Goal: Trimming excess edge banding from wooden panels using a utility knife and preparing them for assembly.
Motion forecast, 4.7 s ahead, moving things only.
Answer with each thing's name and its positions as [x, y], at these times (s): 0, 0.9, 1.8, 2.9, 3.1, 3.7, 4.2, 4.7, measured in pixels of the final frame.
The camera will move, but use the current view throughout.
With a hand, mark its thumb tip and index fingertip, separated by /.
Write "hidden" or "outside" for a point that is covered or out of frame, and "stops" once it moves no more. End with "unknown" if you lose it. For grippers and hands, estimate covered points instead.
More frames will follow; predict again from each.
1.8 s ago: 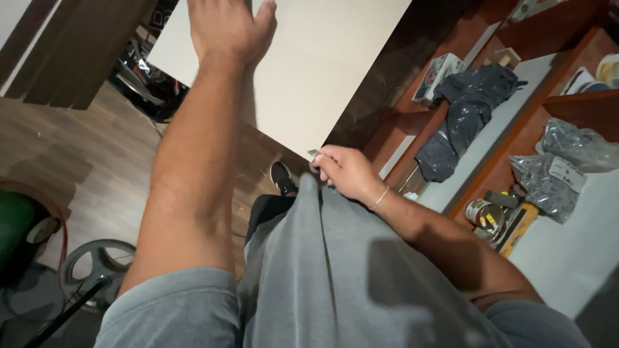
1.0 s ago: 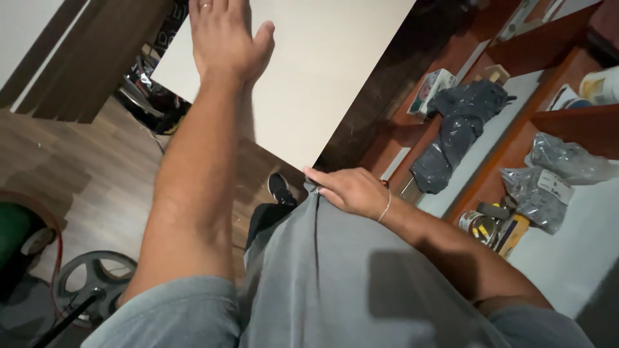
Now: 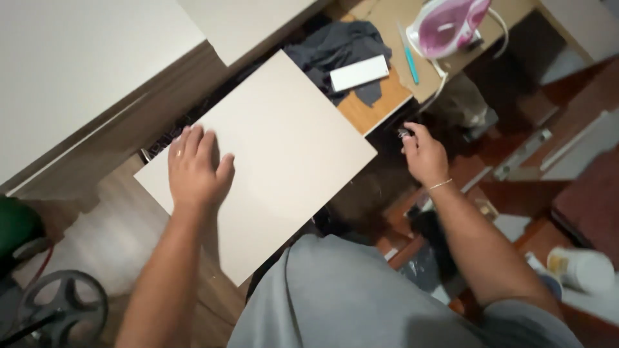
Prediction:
light beige wooden panel: [256, 164] [266, 163] [242, 179] [225, 114] [236, 113] [218, 129] [172, 167] [186, 181]
black and orange utility knife: [405, 133] [364, 47] stops
left hand: [233, 161]/[212, 135] [246, 272]/[258, 276] [144, 309]/[145, 247] [83, 234]/[81, 229] [103, 233]/[86, 224] [113, 245]/[107, 222] [99, 249]/[99, 232] [118, 273]/[118, 256]
right hand: [404, 139]/[404, 126] [350, 101]/[347, 96] [385, 114]/[373, 109] [321, 45]/[318, 38] [321, 33]/outside [111, 281]/[51, 260] [205, 156]/[197, 139] [55, 332]/[55, 315]

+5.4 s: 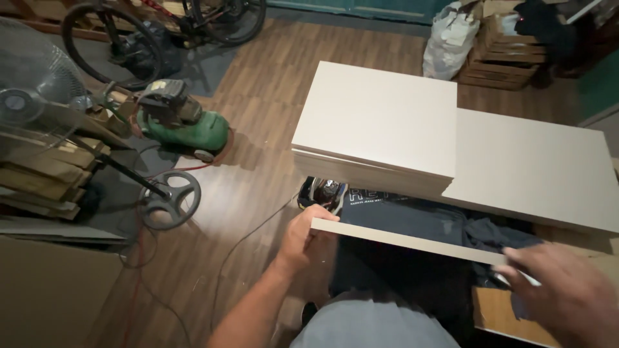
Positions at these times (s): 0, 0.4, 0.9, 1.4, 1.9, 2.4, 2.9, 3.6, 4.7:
light beige wooden panel: [435, 248] [446, 246] [387, 287] [396, 217] [387, 198] [387, 204] [383, 283] [371, 268] [369, 237]
left hand: [328, 228]/[334, 221] [324, 225]/[326, 218] [299, 261]/[315, 243] [268, 206]/[289, 203] [289, 194]/[314, 186] [288, 201]/[317, 197] [295, 241]/[310, 253] [315, 250]/[316, 256] [436, 259]/[441, 222]
right hand: [498, 273]/[506, 258] [593, 281]/[598, 272] [505, 294]/[493, 271] [592, 236]/[587, 231] [547, 216]/[550, 219] [537, 223]/[537, 225] [509, 293]/[503, 275] [485, 266]/[471, 254] [422, 291]/[452, 269]

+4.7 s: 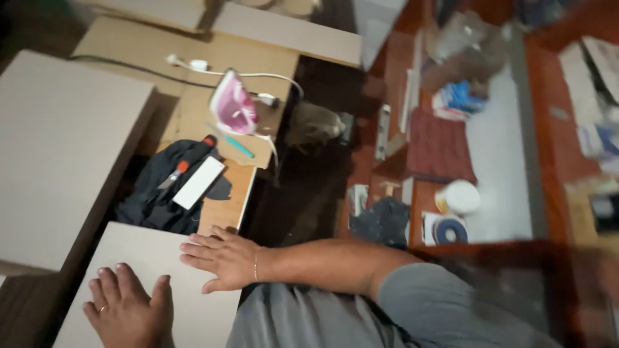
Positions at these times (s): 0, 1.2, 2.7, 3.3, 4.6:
black sandpaper sheet with red backing: [440, 145] [433, 139] [265, 225] [189, 340] [204, 270]
left hand: [165, 280]/[118, 269] [154, 280]/[123, 269] [177, 301]/[160, 255] [223, 307]/[136, 279] [174, 299]/[190, 300]
right hand: [204, 293]/[182, 257] [415, 169]/[426, 121] [303, 139]/[302, 133] [245, 243]/[173, 268] [196, 158]/[203, 164]

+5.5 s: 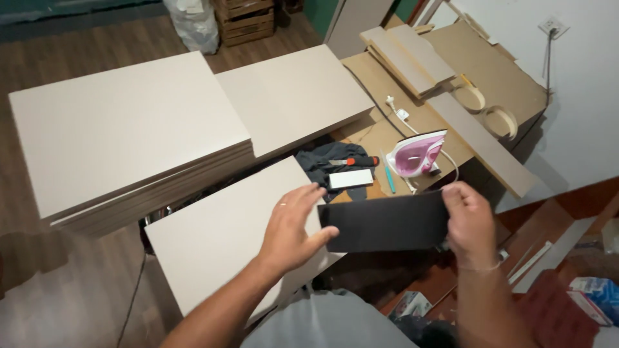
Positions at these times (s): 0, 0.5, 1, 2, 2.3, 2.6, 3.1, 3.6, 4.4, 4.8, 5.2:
black sandpaper sheet with red backing: [387, 223] [390, 211] [355, 192] [389, 236] [377, 234] [373, 235] [371, 239] [365, 232] [359, 182] [332, 199] [338, 219]
left hand: [335, 229]/[325, 192] [337, 228]/[335, 230] [315, 224]/[318, 217] [348, 211]/[345, 213] [338, 198]/[340, 200] [336, 198]/[339, 199] [337, 202]/[338, 199] [324, 194]/[325, 201] [313, 200]/[312, 208] [254, 182]/[294, 183] [309, 218]/[310, 220]
right hand: [451, 183]/[440, 190] [446, 192]/[453, 178] [390, 181]/[403, 160] [382, 170]/[382, 178] [371, 164]/[373, 172] [368, 166]/[370, 172] [372, 165]/[372, 172] [378, 155]/[378, 161] [411, 162]/[401, 152] [367, 200]/[362, 197] [381, 200]/[372, 199]

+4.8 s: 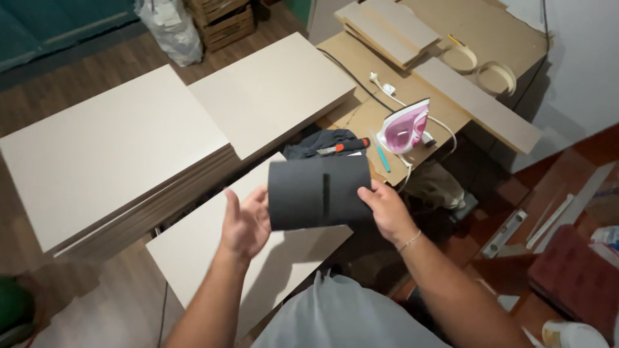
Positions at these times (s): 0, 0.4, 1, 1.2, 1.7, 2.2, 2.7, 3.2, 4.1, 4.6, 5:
black sandpaper sheet with red backing: [321, 193] [329, 213] [333, 222] [337, 224] [339, 219] [339, 218] [339, 220] [331, 233] [373, 201] [353, 184] [372, 204]
left hand: [238, 190]/[279, 185] [299, 217]/[300, 219] [304, 215]/[312, 223] [299, 215]/[305, 226] [303, 212]/[308, 224] [303, 213]/[308, 226] [303, 219]/[308, 232] [298, 230]/[303, 242] [281, 232]/[301, 222] [318, 209]/[318, 213] [349, 220]/[345, 215]
right hand: [359, 188]/[354, 186] [370, 187]/[361, 187] [364, 190]/[354, 196] [377, 190]/[373, 198] [388, 189]/[383, 197] [384, 190]/[380, 199] [381, 190]/[377, 198] [368, 219]/[366, 227] [407, 198]/[399, 203] [344, 271]/[335, 270] [356, 221]/[351, 190]

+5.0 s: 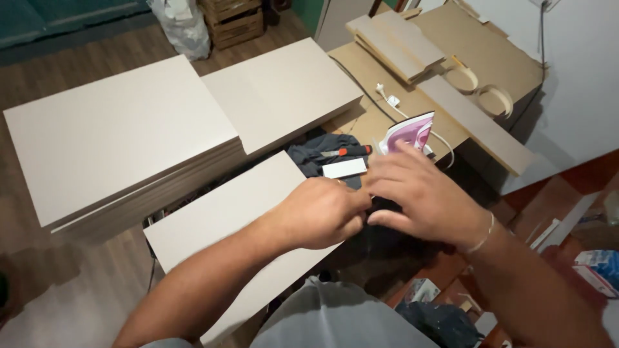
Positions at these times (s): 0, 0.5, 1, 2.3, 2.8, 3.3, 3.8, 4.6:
black sandpaper sheet with red backing: [382, 205] [351, 184] [308, 266] [307, 276] stops
left hand: [359, 218]/[355, 214] [302, 197]/[303, 175] [285, 237]/[278, 231] [330, 249]/[341, 234] stops
right hand: [366, 220]/[362, 190] [378, 181]/[381, 177] [342, 254]/[341, 258] [342, 246]/[332, 248] [343, 245]/[332, 245] [344, 243]/[332, 244] [340, 248]/[334, 249] [350, 249]/[337, 248]

